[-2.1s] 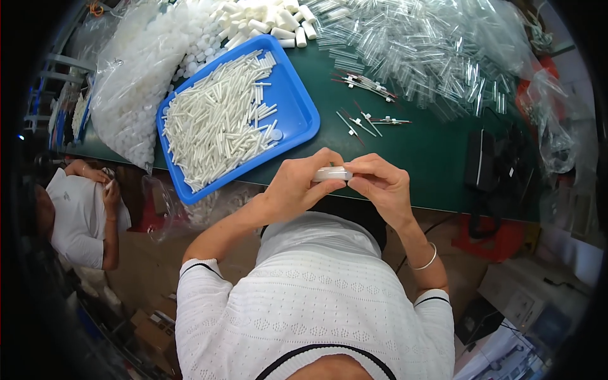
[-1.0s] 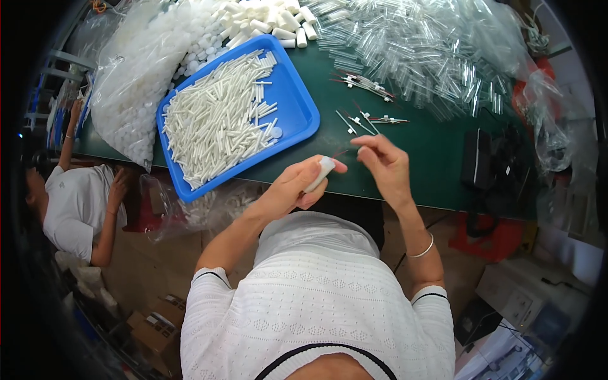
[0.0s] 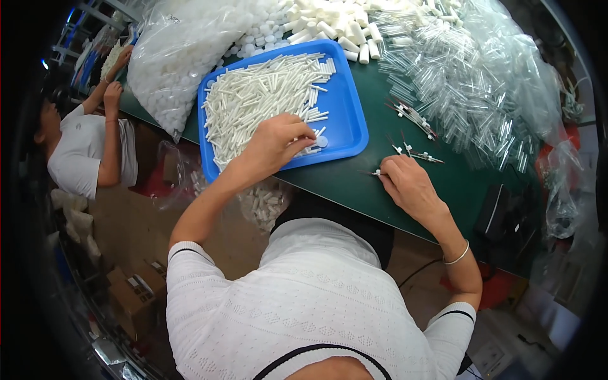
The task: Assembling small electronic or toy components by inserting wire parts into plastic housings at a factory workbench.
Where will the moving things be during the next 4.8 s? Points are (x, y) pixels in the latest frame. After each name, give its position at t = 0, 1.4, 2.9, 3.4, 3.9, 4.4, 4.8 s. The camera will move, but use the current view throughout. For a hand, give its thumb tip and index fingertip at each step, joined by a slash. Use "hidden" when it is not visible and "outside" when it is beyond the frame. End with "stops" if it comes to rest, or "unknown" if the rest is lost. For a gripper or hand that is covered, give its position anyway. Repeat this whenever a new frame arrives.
wired metal pin with white collar: (377, 173) (364, 182) (397, 164) (401, 152) (400, 158) (381, 162) (395, 155)
round translucent cap: (322, 142) (356, 178) (411, 160) (414, 155) (411, 160) (387, 161) (402, 154)
thin white sleeve: hidden hidden hidden (338, 101) (364, 151) (374, 158) (387, 152)
left hand: (309, 146)/(312, 138) (349, 186)/(353, 168) (321, 88)/(322, 83) (334, 105)/(334, 101) (358, 154)/(363, 148) (361, 158)/(366, 153) (387, 139)/(396, 123)
right hand: (386, 178)/(388, 174) (363, 189)/(364, 181) (401, 171)/(403, 156) (402, 156)/(399, 135) (400, 163)/(397, 142) (383, 166)/(386, 154) (398, 160)/(397, 147)

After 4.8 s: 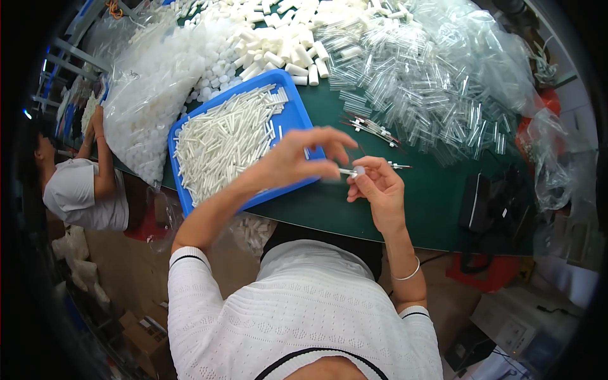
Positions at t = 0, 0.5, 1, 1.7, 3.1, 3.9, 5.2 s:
round translucent cap: (359, 171) (368, 177) (363, 165) (355, 186) (365, 205) (345, 219) hidden
white foam cylinder: hidden hidden (342, 170) (335, 185) (347, 203) (329, 219) hidden
clear plastic tube: hidden hidden hidden hidden (343, 203) (328, 218) hidden
left hand: (340, 161)/(347, 142) (316, 50)/(321, 52) (338, 178)/(343, 168) (327, 193)/(334, 172) (337, 213)/(345, 197) (338, 227)/(331, 217) (260, 239)/(260, 227)
right hand: (356, 178)/(355, 165) (370, 179)/(366, 167) (374, 169)/(364, 156) (351, 191)/(351, 178) (355, 217)/(359, 195) (345, 226)/(344, 214) (365, 170)/(368, 163)

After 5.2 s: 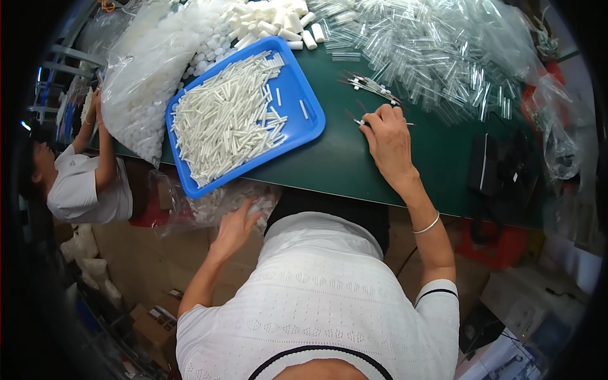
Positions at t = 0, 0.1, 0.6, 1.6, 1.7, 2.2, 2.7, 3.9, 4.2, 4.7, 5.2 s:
wired metal pin with white collar: (362, 123) (356, 130) (387, 146) (356, 148) (366, 146) (340, 162) (340, 166) (337, 165) (352, 136) (332, 142) (332, 142)
round translucent cap: hidden hidden hidden hidden hidden (311, 142) (318, 152) (350, 156) (363, 133) (343, 140) (340, 141)
thin white sleeve: (304, 109) (304, 109) (304, 109) (304, 109) (304, 109) (304, 109) (304, 109) (311, 124) (313, 128) (317, 144) (324, 145)
left hand: (261, 211)/(260, 199) (256, 218)/(254, 208) (246, 55)/(246, 54) (236, 58)/(228, 56) (232, 51)/(227, 51) (299, 144)/(312, 129) (308, 154)/(319, 138) (294, 120)/(300, 116) (308, 133)/(309, 126) (312, 149)/(314, 142) (311, 138)/(317, 111)
right hand: (364, 130)/(367, 122) (362, 133)/(365, 127) (389, 147)/(386, 140) (359, 152)/(353, 153) (367, 150)/(362, 150) (345, 166)/(349, 172) (343, 170)/(346, 174) (354, 151)/(341, 146) (373, 133)/(356, 122) (347, 141)/(338, 129) (340, 139)/(335, 138)

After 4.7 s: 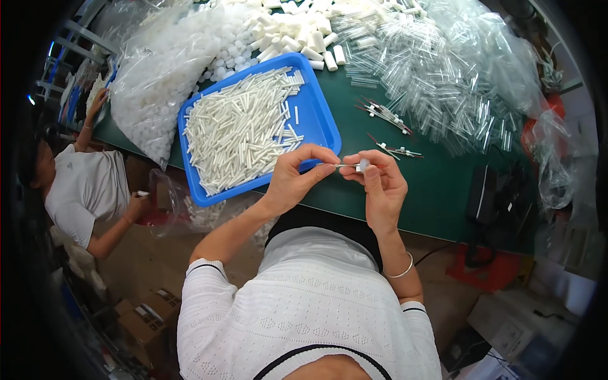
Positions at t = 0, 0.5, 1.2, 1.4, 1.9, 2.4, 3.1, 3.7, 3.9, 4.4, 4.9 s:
wired metal pin with white collar: (356, 167) (353, 167) (394, 156) (378, 160) (371, 174) hidden hidden hidden hidden hidden hidden
round translucent cap: (364, 165) (358, 165) (404, 157) (384, 155) (376, 168) (370, 163) hidden hidden hidden (360, 194) (355, 198)
thin white sleeve: (336, 165) (342, 166) (386, 151) (368, 162) (358, 175) hidden hidden hidden hidden hidden hidden
white foam cylinder: hidden hidden (356, 92) (360, 157) (356, 168) (351, 164) (353, 162) (370, 167) (361, 178) (350, 193) (343, 196)
clear plastic tube: hidden hidden hidden hidden hidden hidden hidden (347, 162) (344, 175) (348, 192) (342, 196)
left hand: (330, 170)/(333, 163) (331, 159)/(341, 134) (346, 98)/(349, 87) (352, 171)/(357, 155) (333, 171)/(345, 161) (338, 174)/(345, 151) (352, 79)/(351, 71) (352, 175)/(363, 157) (349, 188)/(356, 172) (350, 191)/(348, 199) (347, 207)/(346, 193)
right hand: (368, 166)/(359, 154) (359, 163)/(353, 161) (408, 156)/(397, 148) (394, 155)/(380, 147) (387, 164)/(370, 161) (362, 169)/(364, 157) (359, 170)/(359, 156) (376, 176)/(379, 160) (367, 186)/(369, 171) (363, 197)/(362, 191) (357, 202)/(358, 190)

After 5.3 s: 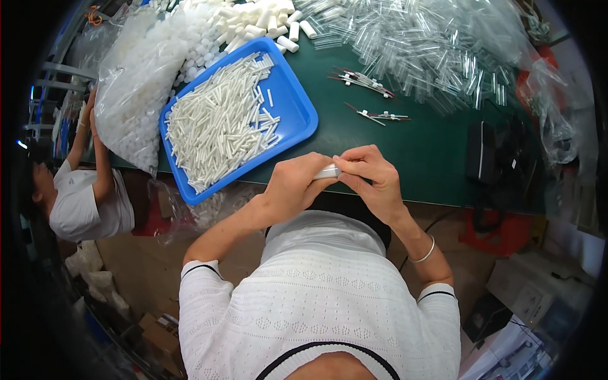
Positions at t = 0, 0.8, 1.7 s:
left hand: (333, 181)/(331, 168) (323, 154)/(338, 187) (210, 103)/(210, 106)
right hand: (341, 178)/(336, 164) (331, 192)/(340, 156) (371, 108)/(371, 106)

